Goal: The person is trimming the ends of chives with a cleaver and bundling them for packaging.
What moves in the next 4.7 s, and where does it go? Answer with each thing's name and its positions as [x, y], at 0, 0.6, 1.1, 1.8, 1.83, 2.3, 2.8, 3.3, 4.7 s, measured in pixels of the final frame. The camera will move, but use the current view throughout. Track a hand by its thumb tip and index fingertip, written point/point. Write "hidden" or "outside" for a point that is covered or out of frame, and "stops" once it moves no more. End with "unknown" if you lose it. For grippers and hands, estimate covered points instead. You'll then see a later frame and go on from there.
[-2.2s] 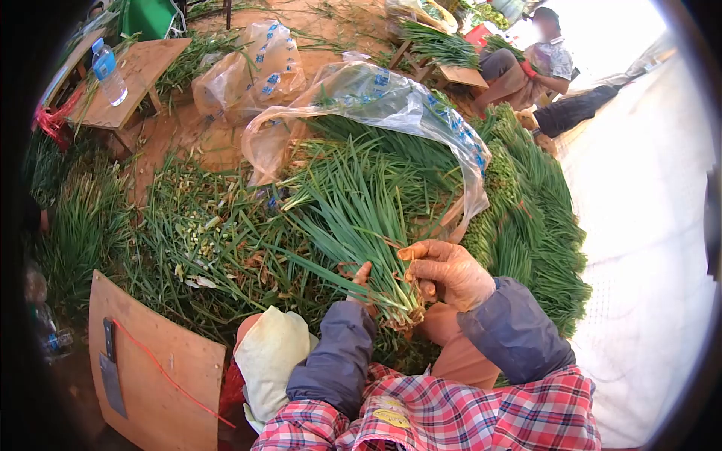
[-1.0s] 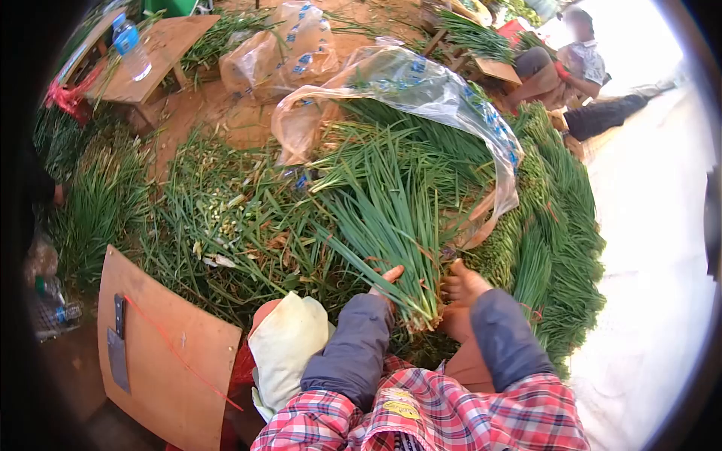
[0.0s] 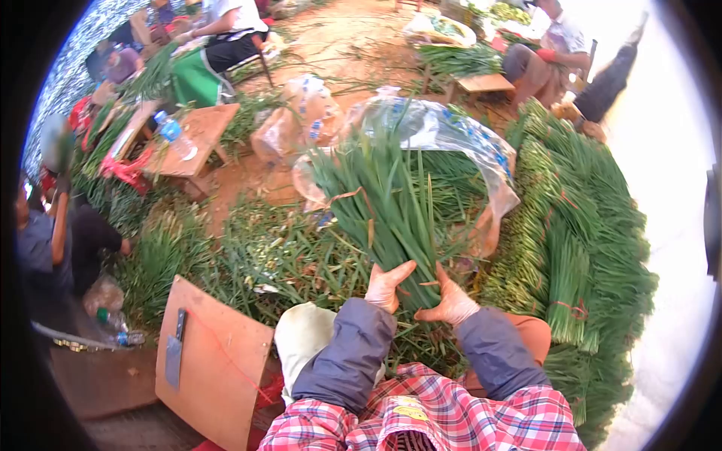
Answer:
bunch of green chives: [389, 220] [408, 263] [469, 207] [381, 302] [379, 300] [386, 307] [336, 319] [327, 342] [333, 350]
left hand: [413, 264]/[404, 241] [397, 278]/[398, 263] [347, 282]/[315, 244] [393, 320]/[402, 316] [393, 323]/[399, 316] [389, 385]/[362, 341] [331, 385]/[322, 355] [320, 404]/[311, 374] [321, 406]/[294, 375]
right hand: [421, 311]/[430, 252] [381, 281]/[382, 256] [467, 199]/[464, 171] [431, 389]/[414, 357] [439, 371]/[425, 334] [385, 324]/[370, 308] [418, 289]/[407, 263] [391, 313]/[389, 314] [413, 271]/[414, 261]

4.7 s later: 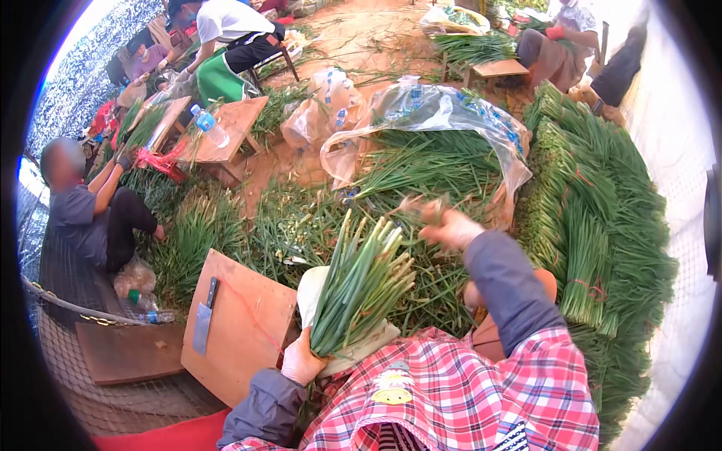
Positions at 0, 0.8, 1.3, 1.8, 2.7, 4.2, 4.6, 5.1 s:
bunch of green chives: [350, 302] [329, 308] [349, 323] [340, 317] [348, 311] [340, 307] stops
left hand: [334, 357]/[312, 326] [335, 356]/[327, 329] [346, 366]/[344, 335] [331, 374]/[334, 352] [350, 372]/[344, 345] [330, 365]/[339, 359] stops
right hand: [422, 227]/[424, 219] [370, 294]/[360, 266] [385, 282]/[380, 274] [450, 247]/[450, 234] [396, 284]/[393, 271] [394, 264]/[389, 254] [400, 262]/[401, 257] [399, 244]/[399, 239]

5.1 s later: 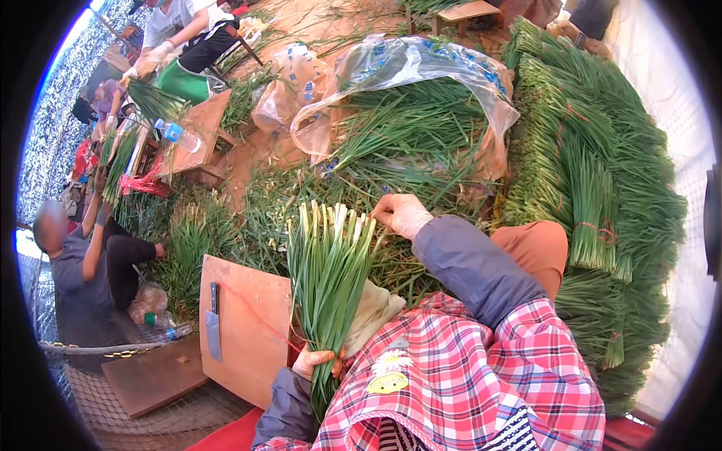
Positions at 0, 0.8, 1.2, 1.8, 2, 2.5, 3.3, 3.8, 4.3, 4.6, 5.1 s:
bunch of green chives: [327, 293] [327, 296] [332, 305] [335, 309] [339, 307] [341, 305] [344, 308] [327, 235] [369, 223] [357, 255] [352, 246]
left hand: [328, 355]/[340, 348] [336, 356]/[340, 338] [340, 363]/[335, 329] [335, 367]/[335, 330] [336, 365]/[336, 330] [339, 364]/[336, 328] [345, 364]/[336, 330] [299, 298]/[284, 250] [363, 315]/[356, 263] [316, 315]/[264, 270] [387, 322]/[383, 297]
right hand: [380, 214]/[381, 207] [412, 198]/[412, 197] [375, 257]/[372, 251] [394, 227]/[390, 222] [387, 238]/[371, 221] [399, 210]/[393, 191] [380, 233]/[389, 228] [387, 267]/[344, 265] [373, 237]/[348, 232] [367, 262]/[338, 250] [357, 274]/[346, 246]

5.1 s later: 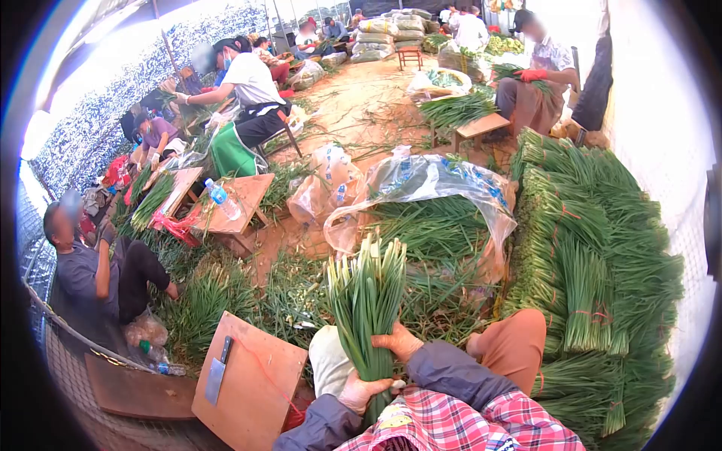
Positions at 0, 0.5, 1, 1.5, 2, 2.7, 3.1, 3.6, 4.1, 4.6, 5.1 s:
bunch of green chives: [370, 321] [337, 347] [340, 362] [330, 363] [333, 362] [330, 362] [322, 359] [327, 366] [330, 365] [329, 358] [333, 367]
left hand: [390, 383]/[389, 365] [336, 402]/[331, 381] [338, 411]/[334, 390] [332, 409]/[334, 391] [336, 405]/[336, 386] [334, 404]/[336, 387] [326, 405]/[326, 384] [329, 411]/[329, 395] [331, 410]/[332, 395] [330, 406]/[328, 387] [335, 410]/[335, 395]
right hand: [372, 341]/[364, 321] [394, 303]/[384, 264] [380, 306]/[383, 303] [454, 299]/[463, 293] [368, 388]/[367, 388] [420, 322]/[421, 312] [386, 369]/[382, 362] [375, 330]/[370, 323] [427, 329]/[421, 304] [396, 337]/[398, 331] [386, 322]/[377, 324]

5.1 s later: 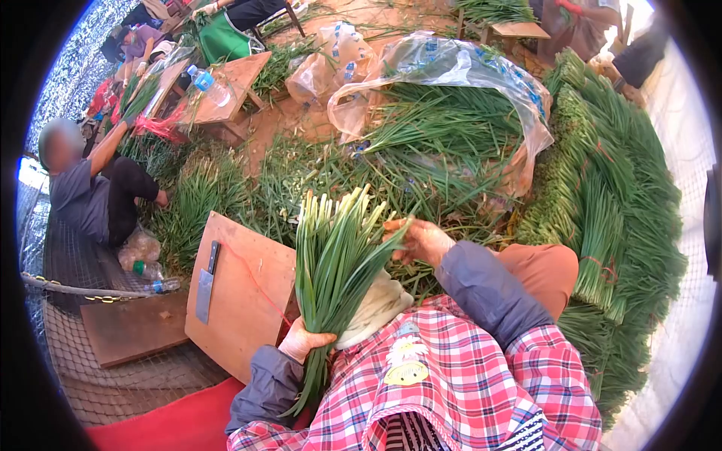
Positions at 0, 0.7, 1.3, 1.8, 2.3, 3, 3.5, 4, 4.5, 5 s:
left hand: [335, 340]/[335, 317] [335, 340]/[331, 306] [326, 345]/[318, 311] [326, 348]/[321, 314] [334, 349]/[327, 318] [336, 344]/[332, 316] stops
right hand: [402, 227]/[391, 229] [355, 229]/[351, 211] [446, 192]/[442, 166] [413, 241]/[405, 235] [405, 223]/[403, 215] [365, 281]/[369, 273] [505, 251]/[488, 256] [366, 232]/[365, 214] [413, 264]/[410, 262] [369, 235]/[373, 227]

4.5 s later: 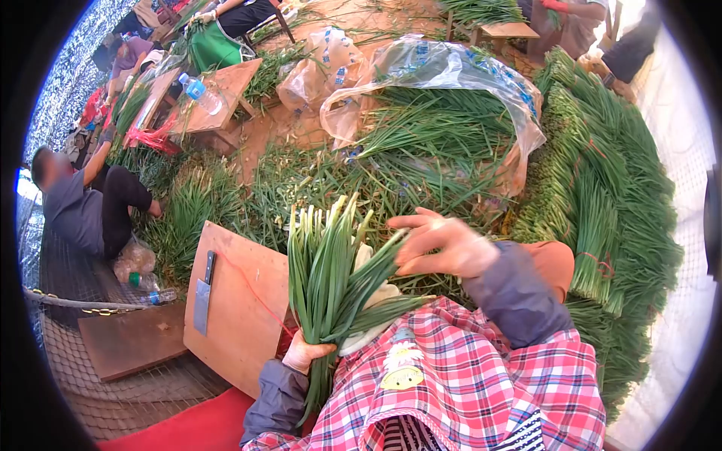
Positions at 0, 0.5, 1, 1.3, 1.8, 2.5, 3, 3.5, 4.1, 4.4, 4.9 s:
bunch of green chives: [327, 293] [329, 292] [328, 292] [328, 293] [332, 293] [332, 294] [338, 296] [336, 296] [339, 304] stops
left hand: [334, 349]/[335, 325] [337, 346]/[336, 323] [337, 350]/[334, 322] [337, 352]/[335, 327] [341, 350]/[339, 324] [334, 348]/[336, 326] [337, 350]/[339, 324] [337, 353]/[338, 324] [342, 367]/[345, 336] stops
right hand: [413, 269]/[410, 267] [367, 240]/[370, 233] [359, 275]/[361, 269] [434, 270]/[425, 266] [347, 243]/[350, 248] [384, 240]/[376, 237] [397, 220]/[401, 218] [377, 233]/[376, 228] [367, 263]/[375, 264] [377, 264]/[377, 260] [373, 271]/[374, 260]

